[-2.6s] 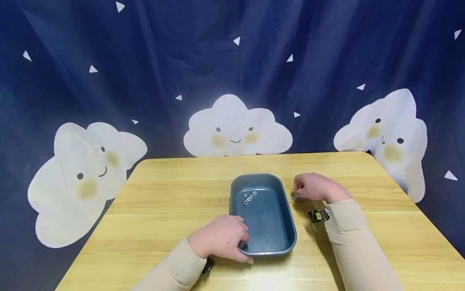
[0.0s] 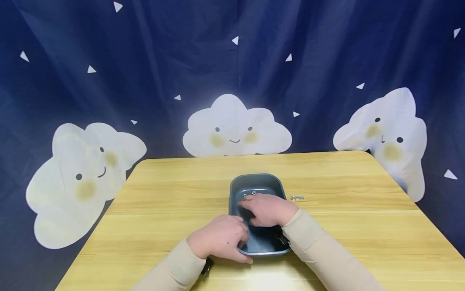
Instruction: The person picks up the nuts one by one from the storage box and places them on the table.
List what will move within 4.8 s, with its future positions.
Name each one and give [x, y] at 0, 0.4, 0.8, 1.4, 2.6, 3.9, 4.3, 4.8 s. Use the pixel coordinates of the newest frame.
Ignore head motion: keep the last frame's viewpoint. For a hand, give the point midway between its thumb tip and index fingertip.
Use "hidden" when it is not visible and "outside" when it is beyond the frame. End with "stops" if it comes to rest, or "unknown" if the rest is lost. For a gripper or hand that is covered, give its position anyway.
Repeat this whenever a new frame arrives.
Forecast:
right hand: [244, 214] [249, 216] [255, 215] [261, 219] [271, 205] [290, 186] [289, 190] [290, 192]

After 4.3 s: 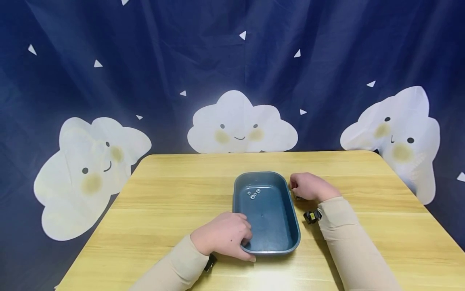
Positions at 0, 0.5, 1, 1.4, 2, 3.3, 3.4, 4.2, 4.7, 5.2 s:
right hand: [294, 189] [295, 191] [295, 188] [292, 184] [283, 185] [256, 198] [255, 198] [264, 203] [266, 206] [267, 208]

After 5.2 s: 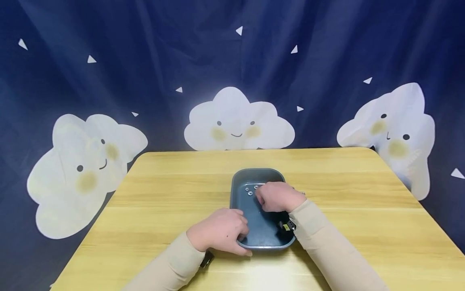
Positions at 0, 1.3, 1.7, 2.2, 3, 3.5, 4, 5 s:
right hand: [264, 205] [282, 184] [294, 183] [297, 188] [296, 187] [294, 182] [288, 180] [262, 184]

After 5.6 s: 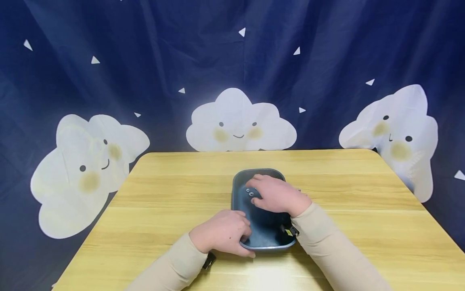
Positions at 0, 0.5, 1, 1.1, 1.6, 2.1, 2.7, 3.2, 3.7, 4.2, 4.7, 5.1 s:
silver hex nut: [251, 194] [251, 194] hidden hidden hidden hidden hidden hidden hidden hidden hidden [291, 182]
right hand: [248, 194] [246, 198] [249, 204] [251, 205] [257, 208] [261, 212] [262, 211] [261, 208] [266, 202] [274, 191] [282, 185] [292, 183]

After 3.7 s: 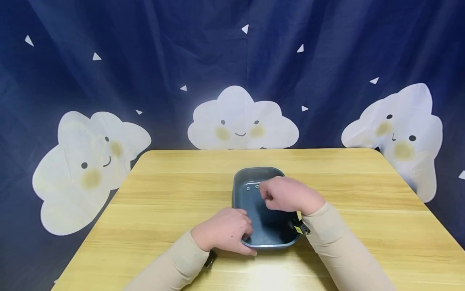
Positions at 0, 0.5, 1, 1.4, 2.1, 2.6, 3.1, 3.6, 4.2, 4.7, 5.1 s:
silver hex nut: hidden hidden hidden [293, 181] [303, 187] [302, 188] [302, 189] hidden hidden hidden hidden
right hand: [268, 201] [276, 190] [284, 184] [294, 182] [306, 188] [305, 189] [303, 184] [291, 181] [281, 186] [268, 189] [256, 188]

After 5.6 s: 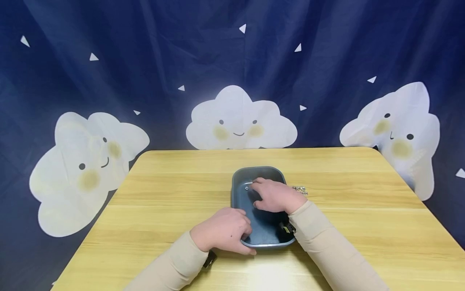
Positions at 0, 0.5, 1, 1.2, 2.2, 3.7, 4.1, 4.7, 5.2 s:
silver hex nut: hidden hidden hidden hidden hidden hidden hidden [288, 177] [302, 178]
right hand: [251, 196] [253, 198] [254, 198] [257, 201] [266, 209] [269, 192] [273, 188] [292, 178] [306, 180]

